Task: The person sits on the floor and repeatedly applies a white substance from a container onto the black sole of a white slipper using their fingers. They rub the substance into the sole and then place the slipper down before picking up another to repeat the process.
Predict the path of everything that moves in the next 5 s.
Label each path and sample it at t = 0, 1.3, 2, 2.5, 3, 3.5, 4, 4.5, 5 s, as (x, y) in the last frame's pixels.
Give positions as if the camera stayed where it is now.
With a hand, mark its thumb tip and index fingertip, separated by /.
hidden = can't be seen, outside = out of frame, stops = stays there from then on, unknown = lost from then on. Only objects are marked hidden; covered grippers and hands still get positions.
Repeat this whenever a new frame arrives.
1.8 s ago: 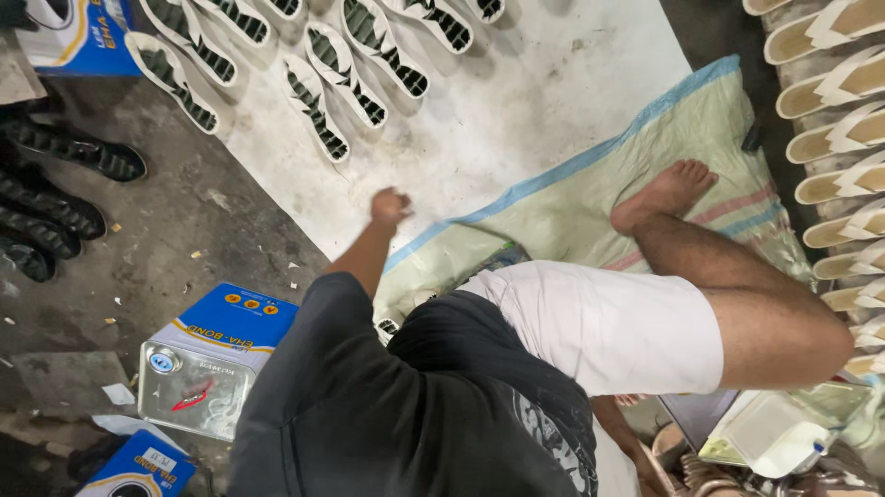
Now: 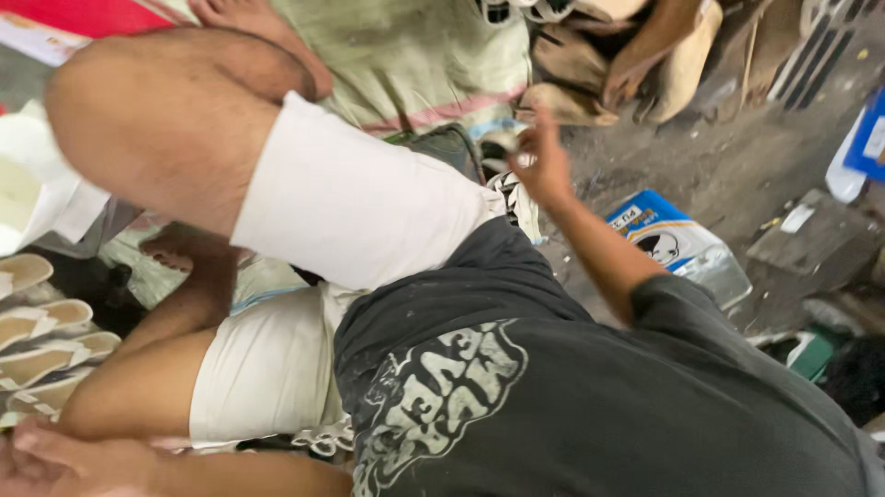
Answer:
white wedge slipper with black ribbed sole: (517, 202) (336, 199) (422, 212) (434, 203) (434, 205) (423, 191) (399, 191) (344, 202) (350, 177)
left hand: (7, 410)/outside (277, 358)/(194, 372) (222, 370)/(255, 284) (221, 367)/(254, 283) (213, 376)/(239, 288) (208, 379)/(227, 292) (206, 374)/(228, 292) (252, 335)/(265, 282) (225, 357)/(223, 302)
right hand: (505, 152)/(537, 95) (131, 143)/(148, 132) (187, 306)/(158, 299) (223, 320)/(183, 294) (259, 331)/(219, 309) (286, 347)/(257, 338) (285, 329)/(257, 313) (106, 152)/(132, 132) (239, 325)/(234, 322)

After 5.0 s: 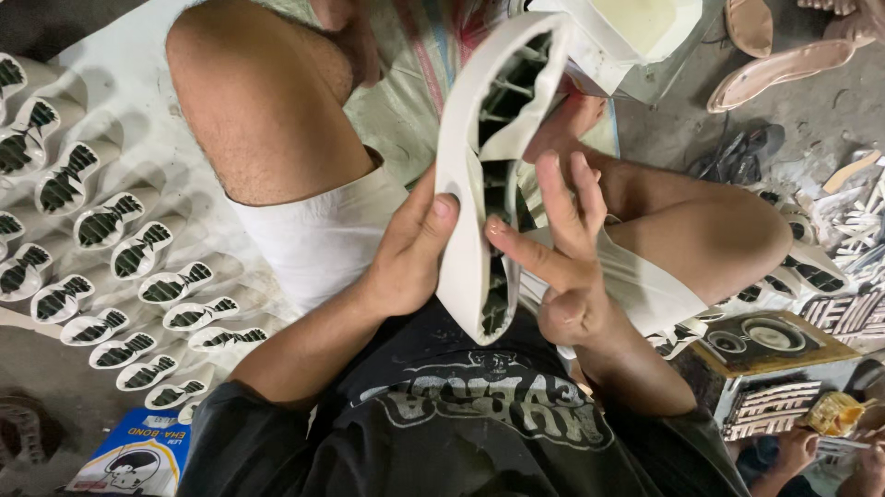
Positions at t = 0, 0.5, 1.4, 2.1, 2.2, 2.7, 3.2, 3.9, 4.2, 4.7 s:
white wedge slipper with black ribbed sole: (494, 179) (491, 182) (469, 180) (447, 169) (426, 169) (454, 143) (500, 158) (498, 167) stops
left hand: (447, 202)/(470, 152) (449, 210)/(468, 152) (427, 185)/(451, 129) (420, 173)/(418, 121) (428, 188)/(391, 113) (379, 152)/(411, 119) (429, 170)/(459, 128) (431, 173)/(467, 136) stops
right hand: (577, 292)/(496, 214) (573, 331)/(493, 231) (542, 372)/(483, 282) (584, 290)/(540, 214) (635, 168)/(599, 119) (677, 68)/(663, 79) (509, 322)/(457, 234) (489, 333)/(446, 242) (494, 329)/(449, 229) (494, 341)/(442, 246)

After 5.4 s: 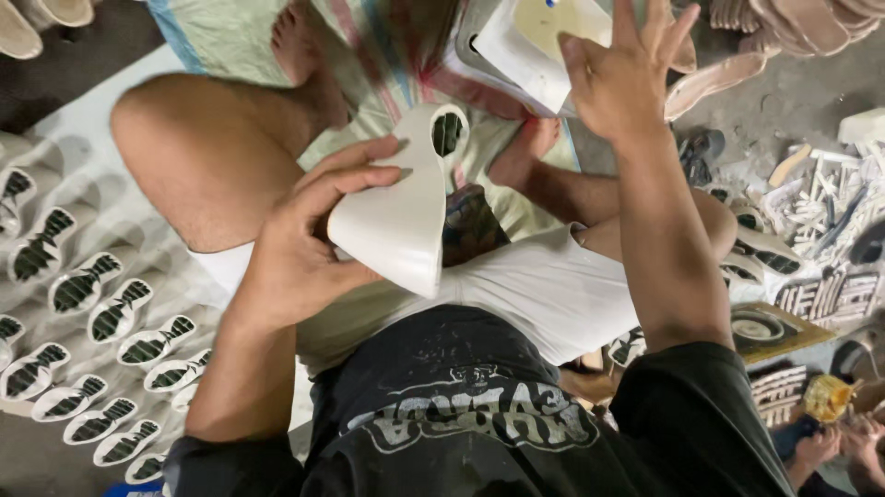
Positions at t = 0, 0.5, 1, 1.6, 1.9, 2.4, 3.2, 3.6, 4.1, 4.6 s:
white wedge slipper with black ribbed sole: (404, 204) (419, 242) (445, 265) (452, 281) (450, 283) (449, 269) (391, 220) (440, 243) (444, 245) (445, 229)
left hand: (388, 272)/(382, 179) (345, 216)/(412, 152) (395, 252)/(429, 176) (397, 249)/(440, 182) (394, 241)/(441, 181) (387, 221)/(434, 177) (360, 190)/(418, 197) (406, 219)/(416, 169) (412, 227)/(415, 168) (414, 226)/(394, 160)
right hand: (581, 45)/(567, 38) (600, 247)/(526, 155) (491, 312)/(446, 210) (497, 302)/(452, 186) (498, 310)/(445, 194) (501, 298)/(443, 191) (567, 43)/(561, 47) (560, 225)/(491, 179) (502, 289)/(453, 222) (496, 309)/(453, 237)

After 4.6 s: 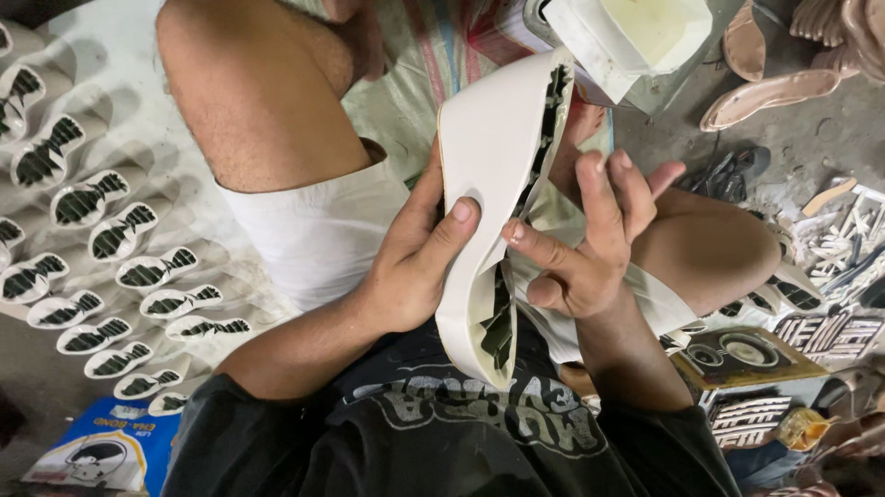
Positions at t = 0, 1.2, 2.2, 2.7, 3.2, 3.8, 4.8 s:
white wedge slipper with black ribbed sole: (498, 214) (484, 210) (476, 150) (498, 163) (507, 164) (486, 159) (486, 182)
left hand: (471, 205)/(458, 126) (458, 198)/(446, 124) (427, 179)/(434, 113) (449, 206)/(441, 126) (457, 213)/(444, 126) (454, 214)/(450, 112) (429, 180)/(477, 153)
right hand: (532, 312)/(499, 223) (549, 341)/(494, 233) (644, 169)/(589, 144) (516, 329)/(468, 243) (526, 329)/(480, 228) (524, 358)/(466, 264) (590, 312)/(586, 241)

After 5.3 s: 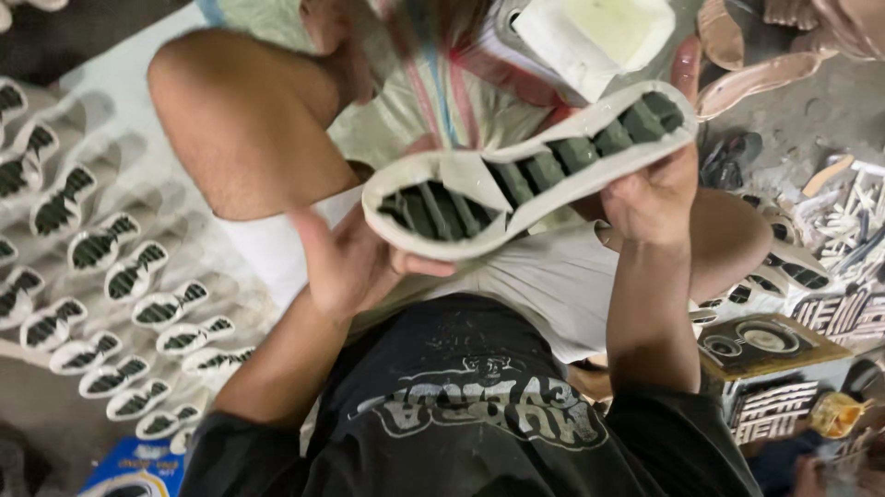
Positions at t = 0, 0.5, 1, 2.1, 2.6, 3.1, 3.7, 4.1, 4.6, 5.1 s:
white wedge slipper with black ribbed sole: (528, 173) (435, 121) (474, 119) (514, 152) (432, 187) (465, 252) (445, 208) (442, 187) (408, 153) (340, 128)
left hand: (361, 228)/(436, 158) (408, 232)/(332, 151) (446, 234)/(389, 176) (469, 261)/(436, 189) (340, 148)/(369, 65) (378, 150)/(451, 96) (339, 141)/(395, 73) (338, 142)/(383, 73) (285, 101)/(360, 59) (174, 96)/(241, 29)
right hand: (612, 184)/(682, 48) (645, 71)/(629, 55) (631, 173)/(568, 150) (516, 321)/(462, 229) (598, 291)/(533, 168) (482, 273)/(441, 171) (479, 310)/(438, 192) (483, 295)/(440, 205) (474, 304)/(452, 208) (544, 341)/(520, 223)

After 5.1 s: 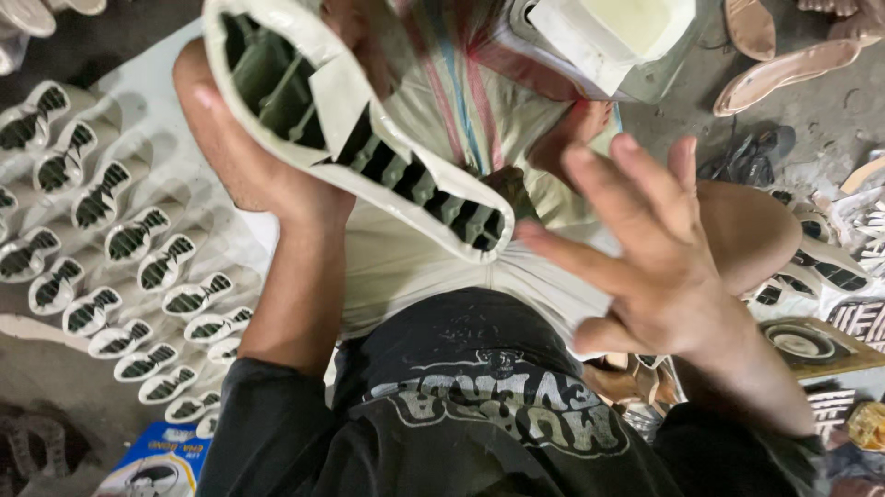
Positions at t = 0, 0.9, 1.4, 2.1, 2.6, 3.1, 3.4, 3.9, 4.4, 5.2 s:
white wedge slipper with black ribbed sole: (357, 127) (394, 77) (186, 197) (315, 389) (310, 411) hidden hidden hidden hidden hidden
white wedge slipper with black ribbed sole: hidden hidden hidden hidden hidden hidden hidden (542, 285) (597, 314) (570, 244)
left hand: (198, 101)/(261, 33) (509, 257)/(452, 147) (242, 210)/(236, 195) (315, 379)/(331, 393) (315, 366)/(335, 388) (339, 187)/(342, 179) outside (503, 27)/(490, 20) (493, 59)/(454, 0) (562, 248)/(571, 211)
right hand: (562, 341)/(537, 220) (469, 192)/(628, 156) (449, 105)/(600, 14) outside outside (815, 229)/outside (713, 332)/(773, 380) (561, 265)/(595, 308) (613, 287)/(661, 325) (732, 92)/(744, 56)

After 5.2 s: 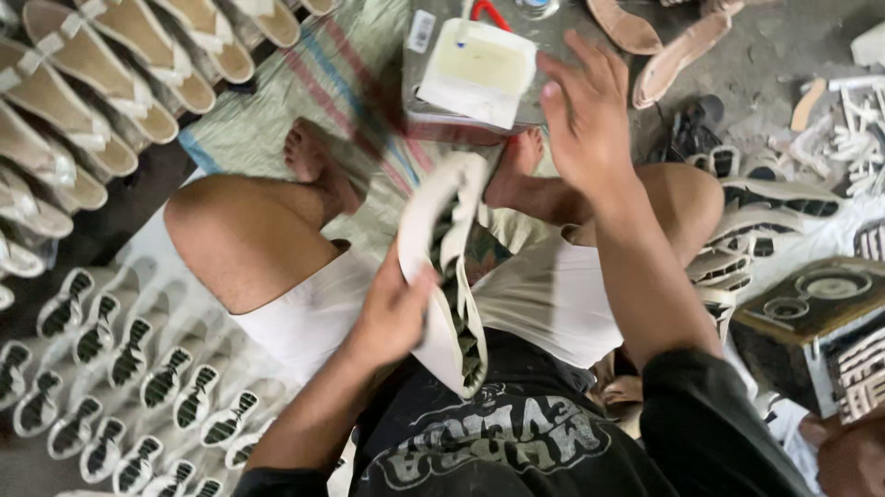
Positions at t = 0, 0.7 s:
white wedge slipper with black ribbed sole: (445, 273) (424, 274)
left hand: (427, 280)/(444, 240) (364, 242)/(424, 235)
right hand: (554, 88)/(553, 55) (514, 170)/(474, 156)

